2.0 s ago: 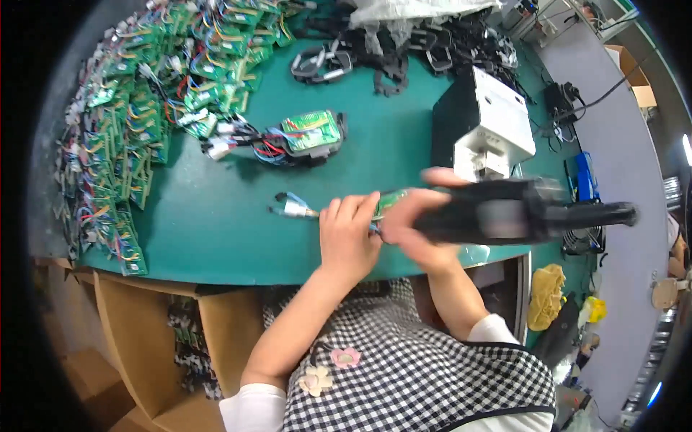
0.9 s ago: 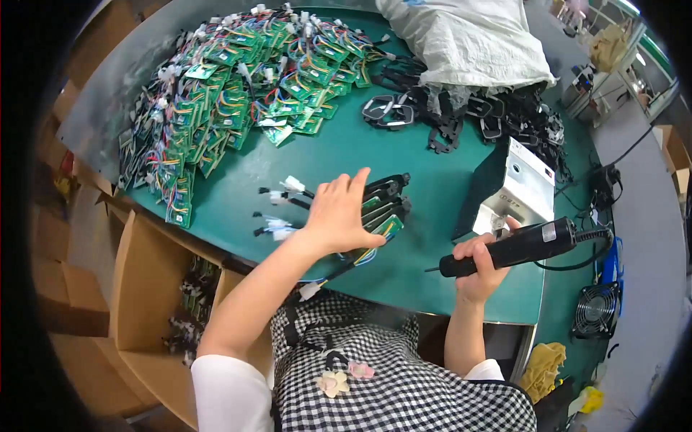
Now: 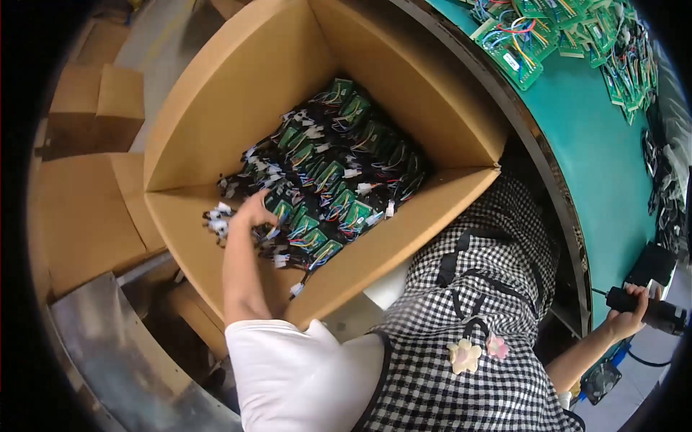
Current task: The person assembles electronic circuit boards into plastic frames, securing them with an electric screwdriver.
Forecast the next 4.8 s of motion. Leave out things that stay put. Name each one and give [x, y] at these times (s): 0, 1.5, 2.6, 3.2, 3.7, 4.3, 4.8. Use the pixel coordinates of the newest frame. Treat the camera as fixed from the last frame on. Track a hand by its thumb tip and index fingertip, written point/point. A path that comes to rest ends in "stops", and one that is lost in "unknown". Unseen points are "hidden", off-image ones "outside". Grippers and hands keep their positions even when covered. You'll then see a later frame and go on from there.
black electric screwdriver: [647, 310] [624, 337] [626, 342] [641, 372] [652, 350] [652, 360] [651, 331]
black and silver plastic frame: hidden [645, 183] [625, 270] [625, 270] [625, 270] [622, 278] [620, 278]
green circuit board with wires: hidden hidden [605, 60] [647, 218] [610, 252] [603, 264] [603, 269]
black and silver plastic frame: hidden [639, 175] [641, 207] stops
black and silver plastic frame: hidden [653, 187] [645, 217] stops
black and silver plastic frame: hidden [652, 192] [641, 232] stops
left hand: [275, 224]/[271, 192] [627, 171]/[633, 148] [600, 80]/[610, 62] [637, 239]/[655, 196] [597, 263]/[619, 239] [590, 271]/[614, 251] [590, 276]/[611, 260]
right hand: [643, 293]/[655, 283] [616, 304]/[638, 301] [622, 318]/[637, 319] [651, 345]/[653, 358] [654, 333]/[661, 337] [651, 336]/[668, 333] [652, 307]/[657, 313]

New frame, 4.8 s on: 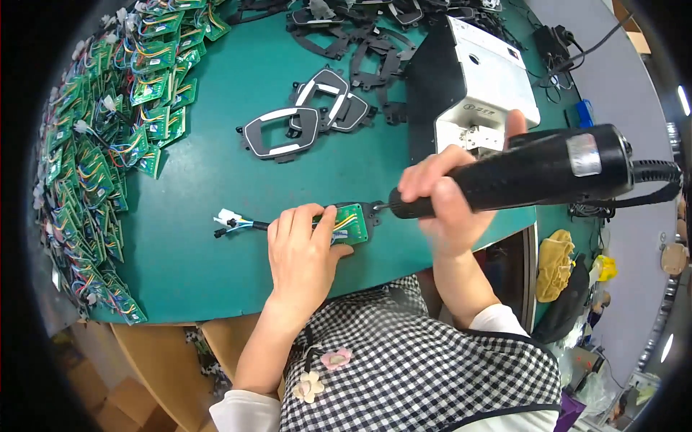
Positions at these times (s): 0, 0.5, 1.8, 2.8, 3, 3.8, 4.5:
black electric screwdriver: [517, 173] [476, 164] [467, 203] [423, 139] [373, 101] [584, 130] [441, 215]
black and silver plastic frame: [351, 221] [348, 220] [347, 220] [336, 232] [329, 236] [353, 223] [346, 218]
green circuit board with wires: [344, 225] [347, 222] [346, 224] [334, 231] [326, 234] [350, 222] [344, 216]
left hand: [340, 249]/[333, 213] [346, 250]/[336, 212] [334, 246]/[332, 212] [342, 253]/[332, 237] [340, 253]/[330, 236] [319, 234]/[317, 216] [337, 229]/[336, 214]
right hand: [438, 181]/[507, 118] [360, 202]/[394, 112] [369, 248]/[390, 154] [312, 192]/[369, 90] [282, 199]/[289, 146] [529, 131]/[574, 95] [337, 242]/[394, 147]

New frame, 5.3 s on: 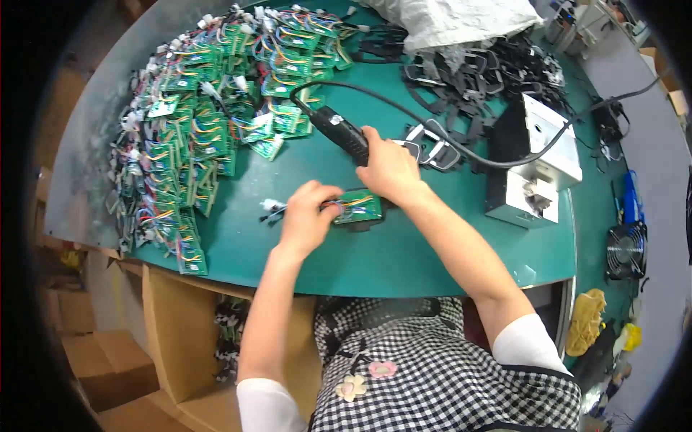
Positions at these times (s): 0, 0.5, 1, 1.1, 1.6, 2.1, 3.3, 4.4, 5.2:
black electric screwdriver: [346, 137] [443, 192] [551, 209] [620, 229] [609, 183] [559, 202] [575, 245] [601, 218] [461, 177]
black and silver plastic frame: [360, 210] [374, 189] stops
green circuit board with wires: [357, 206] [369, 189] stops
black and silver plastic frame: [402, 154] [412, 253] [411, 254] [411, 254] [411, 254] [451, 238] stops
green circuit board with wires: hidden [247, 138] [384, 247] [399, 249] [426, 239] [450, 239] [450, 238] stops
left hand: [335, 210]/[335, 194] [248, 159]/[255, 121] [369, 268]/[371, 232] [386, 270]/[393, 232] [407, 264]/[405, 227] [437, 264]/[436, 230] [429, 259]/[435, 232] [415, 257]/[422, 237] [425, 253]/[425, 247]
right hand: [368, 166]/[368, 131] [453, 250]/[414, 222] [508, 239]/[515, 203] [585, 217]/[624, 186] [571, 186]/[600, 143] [503, 199]/[554, 166] [529, 234]/[578, 201] [566, 204]/[603, 177] [418, 221]/[421, 182]

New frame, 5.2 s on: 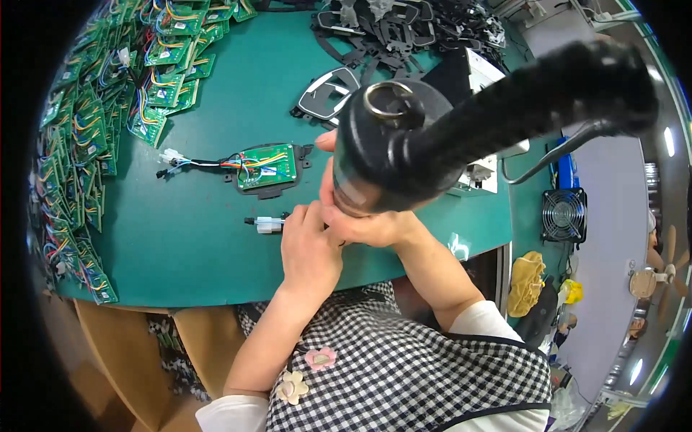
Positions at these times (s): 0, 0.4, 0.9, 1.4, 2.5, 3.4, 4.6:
black electric screwdriver: [384, 146] [569, 172] [490, 240] [458, 174] [413, 32] [576, 231] [518, 205]
black and silver plastic frame: [369, 213] [370, 214] [369, 208] [354, 212] [279, 152] stops
green circuit board with wires: [366, 212] [367, 212] [365, 209] [352, 208] [275, 149] stops
black and silver plastic frame: [327, 94] [327, 94] [327, 94] [327, 94] [345, 101] [334, 207] [372, 224]
green circuit board with wires: hidden hidden hidden hidden [153, 136] [316, 203] [367, 227]
left hand: [342, 234]/[341, 226] [340, 233]/[341, 214] [345, 221]/[349, 210] [342, 225]/[346, 223] [138, 152]/[155, 117] [313, 231]/[312, 187] [357, 251]/[361, 210]
right hand: [328, 206]/[328, 154] [529, 156]/[569, 135] [419, 240]/[496, 174] [359, 217]/[407, 138] [380, 77]/[405, 42] [545, 200]/[584, 177] [450, 195]/[507, 157]

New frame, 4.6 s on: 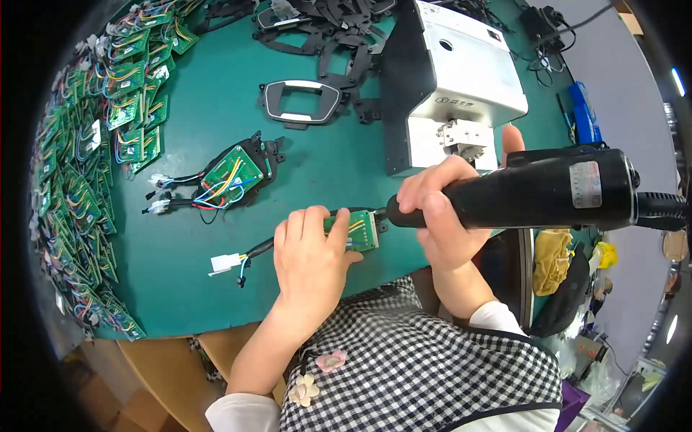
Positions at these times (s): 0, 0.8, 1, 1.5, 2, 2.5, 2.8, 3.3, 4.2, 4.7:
black electric screwdriver: [519, 192] [476, 154] [604, 186] [532, 216] [444, 138] [476, 141] [411, 121] [307, 182] [574, 143] [405, 117]
black and silver plastic frame: [357, 228] [351, 226] [350, 233] [348, 221] [339, 224] [343, 222] [339, 229] [343, 224] [349, 216] [346, 225]
green circuit board with wires: [355, 230] [351, 227] [345, 234] [344, 217] [337, 221] [342, 220] [337, 225] [340, 221] [346, 213] [345, 222]
left hand: [351, 255]/[344, 214] [346, 253]/[344, 209] [338, 258]/[333, 213] [325, 246]/[323, 212] [329, 252]/[324, 222] [329, 248]/[325, 215] [330, 249]/[321, 225] [325, 238]/[323, 219] [316, 240]/[320, 221] [338, 247]/[333, 230]
right hand: [424, 194]/[501, 127] [366, 202]/[382, 191] [575, 152]/[610, 122] [441, 221]/[522, 146] [358, 221]/[375, 131] [368, 216]/[384, 201] [346, 220]/[348, 148] [332, 256]/[304, 175] [505, 141]/[550, 86] [305, 175]/[321, 118]

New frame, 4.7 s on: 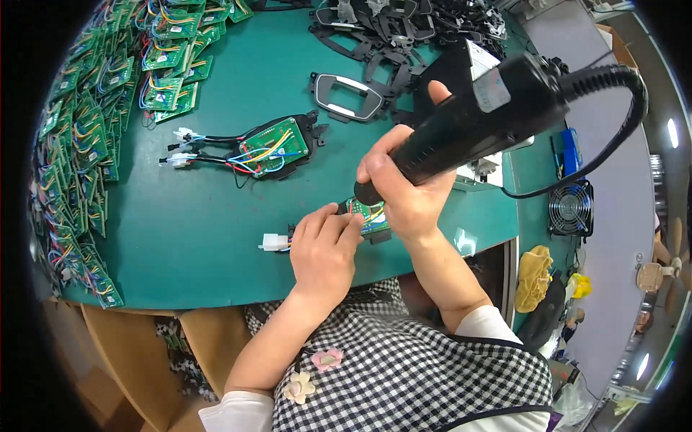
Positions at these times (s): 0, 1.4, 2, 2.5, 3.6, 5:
black electric screwdriver: [463, 127] [497, 171] [491, 182] [485, 180] [587, 215] [476, 176]
left hand: [354, 239]/[357, 221] [336, 230]/[356, 208] [232, 194]/[124, 127] [137, 285]/[111, 269] [330, 225]/[339, 203] [353, 217]/[358, 207]
right hand: [367, 156]/[395, 111] [444, 176]/[489, 137] [456, 176]/[463, 171] [453, 180]/[466, 171] [567, 188]/[596, 179] [369, 220]/[390, 151]

